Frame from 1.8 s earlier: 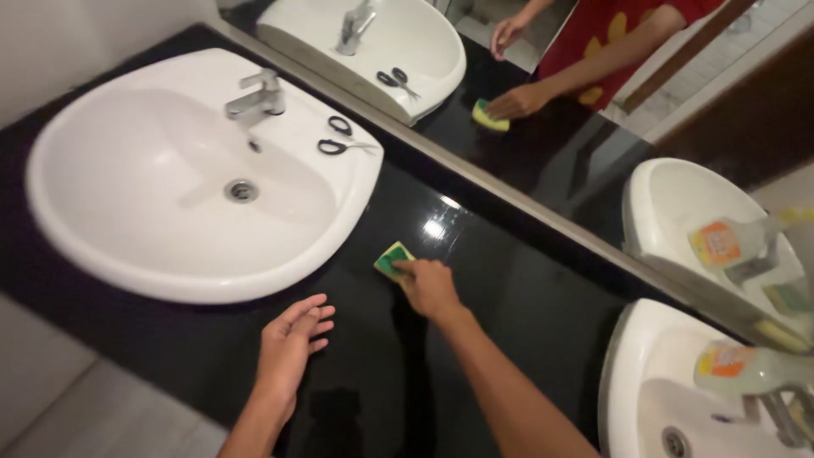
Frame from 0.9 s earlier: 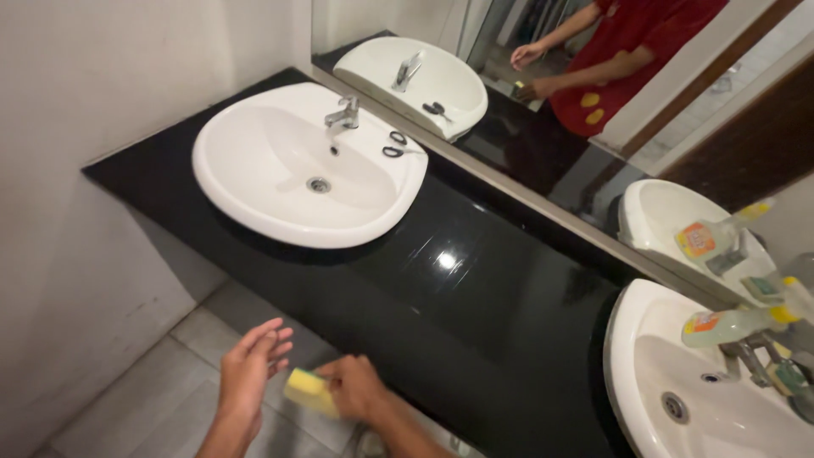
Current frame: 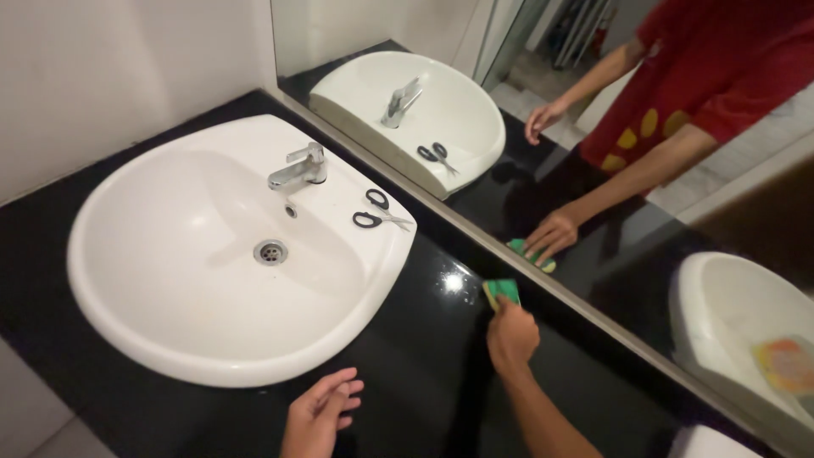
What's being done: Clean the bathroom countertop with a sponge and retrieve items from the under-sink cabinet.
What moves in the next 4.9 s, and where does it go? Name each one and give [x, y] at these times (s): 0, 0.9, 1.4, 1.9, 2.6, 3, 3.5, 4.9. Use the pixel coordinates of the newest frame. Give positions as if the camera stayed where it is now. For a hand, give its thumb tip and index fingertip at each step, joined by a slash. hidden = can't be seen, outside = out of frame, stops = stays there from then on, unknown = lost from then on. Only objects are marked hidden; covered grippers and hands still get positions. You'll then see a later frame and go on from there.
green and yellow sponge: [502, 296] [411, 302] [332, 426] outside [454, 395] [454, 295] [427, 253] [219, 399]
left hand: [344, 386]/[352, 373] [315, 396]/[326, 380] outside outside [236, 455]/[254, 433] [324, 384]/[335, 370] [287, 375]/[300, 369] [131, 416]/[152, 400]
right hand: [504, 305]/[498, 297] [417, 321]/[404, 309] [332, 457]/[323, 434] outside [462, 415]/[466, 391] [452, 311]/[453, 295] [429, 265]/[424, 253] [194, 429]/[212, 398]

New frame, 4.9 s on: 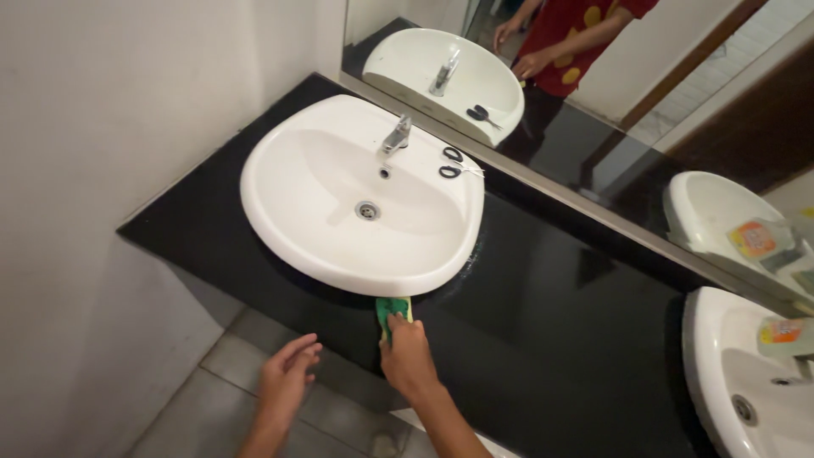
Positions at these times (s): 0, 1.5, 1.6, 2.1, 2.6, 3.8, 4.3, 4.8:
green and yellow sponge: [394, 317] [440, 333] [436, 335] [357, 325] [281, 285] [172, 257] [201, 231] [272, 145]
left hand: [309, 349]/[314, 337] [335, 342]/[341, 330] [330, 340]/[336, 328] [278, 331]/[286, 319] [194, 318]/[207, 308] [87, 302]/[107, 287] [156, 259]/[172, 249] [210, 195]/[223, 188]
right hand: [385, 340]/[388, 318] [434, 366]/[440, 326] [438, 369]/[435, 327] [355, 359]/[351, 320] [279, 317]/[275, 282] [187, 269]/[178, 259] [223, 249]/[217, 232] [286, 156]/[289, 138]

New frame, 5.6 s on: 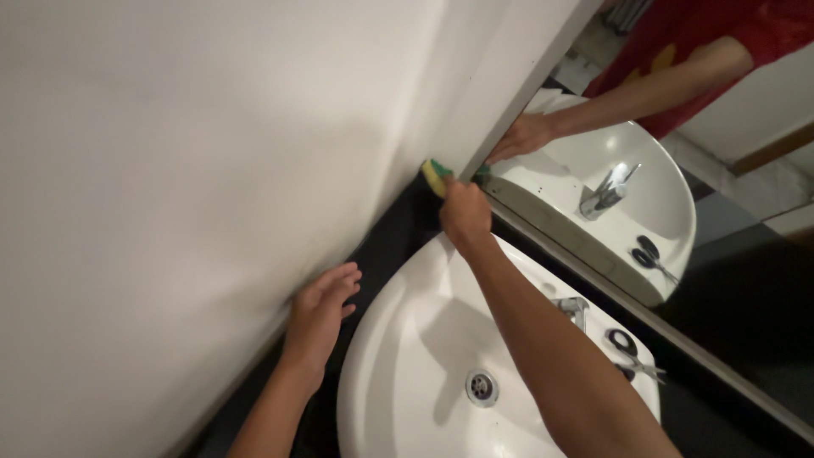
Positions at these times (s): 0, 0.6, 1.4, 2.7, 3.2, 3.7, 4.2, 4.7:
green and yellow sponge: [438, 178] [391, 199] [295, 305] [238, 442] [280, 404] outside [295, 409] outside
left hand: [346, 280]/[354, 266] [303, 292]/[312, 277] [180, 435]/[203, 400] outside outside outside outside outside
right hand: [452, 201]/[444, 181] [376, 221]/[377, 215] [290, 346]/[299, 342] [269, 433]/[254, 412] [270, 436]/[262, 418] outside [296, 448]/[283, 439] outside

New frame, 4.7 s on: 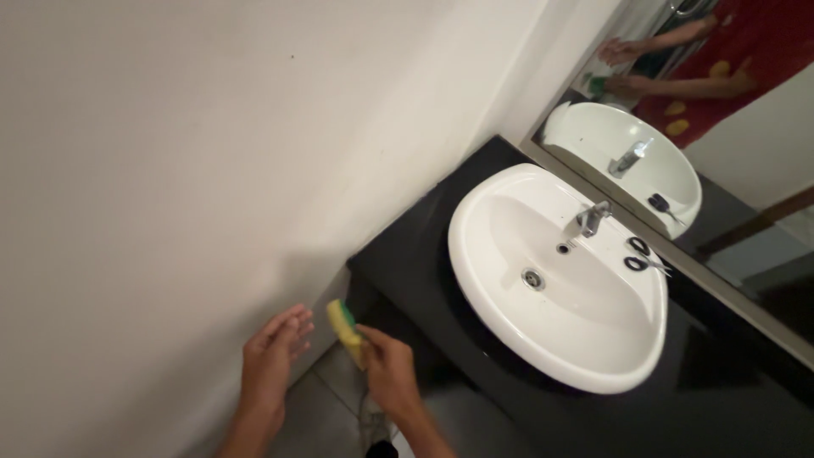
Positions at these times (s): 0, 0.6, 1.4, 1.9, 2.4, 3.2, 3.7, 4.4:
green and yellow sponge: [346, 331] [401, 331] outside outside outside outside outside outside
left hand: [291, 320]/[302, 308] [347, 333]/[355, 312] outside outside outside outside outside outside
right hand: [364, 343]/[359, 328] [457, 354]/[434, 328] outside outside outside outside outside outside

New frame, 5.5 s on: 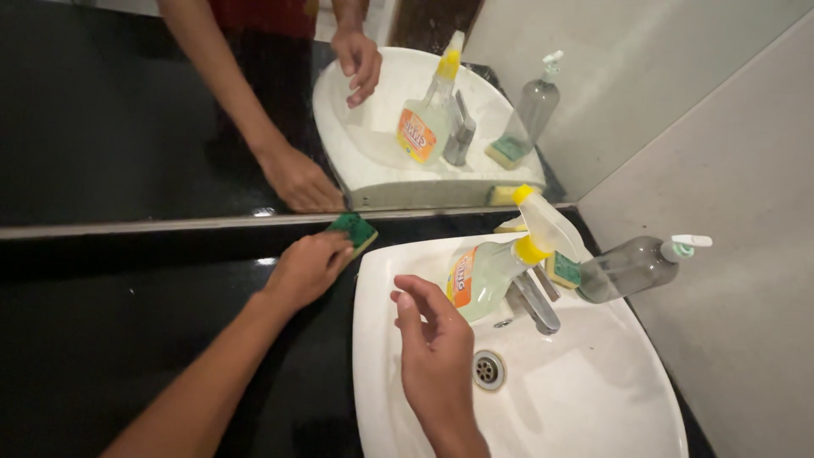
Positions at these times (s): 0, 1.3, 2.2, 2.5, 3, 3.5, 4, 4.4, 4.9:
green and yellow sponge: [350, 237] [350, 274] [323, 381] [310, 449] outside outside outside outside outside
left hand: [349, 251]/[349, 246] [345, 299]/[355, 285] [326, 416]/[334, 393] outside outside outside outside outside outside
right hand: [403, 297]/[396, 280] [374, 350]/[379, 317] outside/[362, 424] outside outside outside outside outside outside

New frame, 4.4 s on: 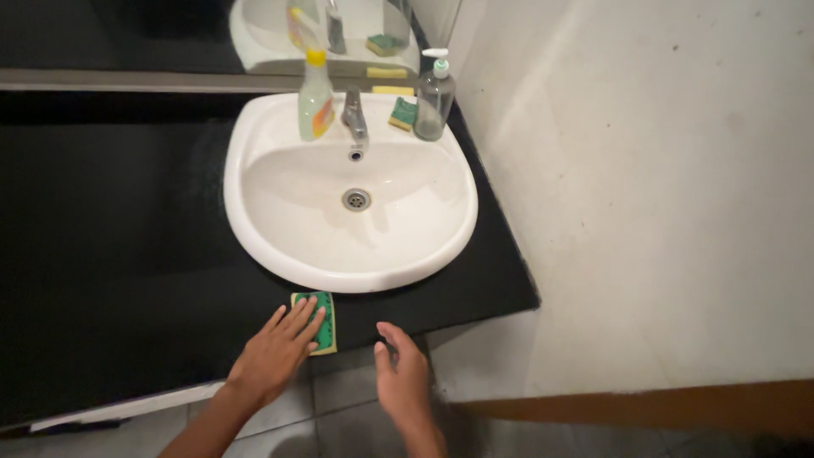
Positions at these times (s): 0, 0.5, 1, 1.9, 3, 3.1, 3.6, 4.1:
green and yellow sponge: [314, 323] [364, 314] [415, 285] [468, 226] [487, 206] [487, 205] [482, 226] [472, 221]
left hand: [312, 348]/[324, 307] [369, 334]/[370, 299] [417, 305]/[419, 274] [470, 242]/[472, 217] [470, 227]/[480, 208] [470, 216]/[477, 208] [459, 242]/[466, 232] [439, 253]/[442, 240]
right hand: [380, 345]/[382, 325] [424, 330]/[426, 314] [442, 300]/[447, 285] [489, 262]/[490, 243] [479, 229]/[489, 213] [487, 228]/[489, 210] [482, 252]/[483, 231] [456, 237]/[469, 221]

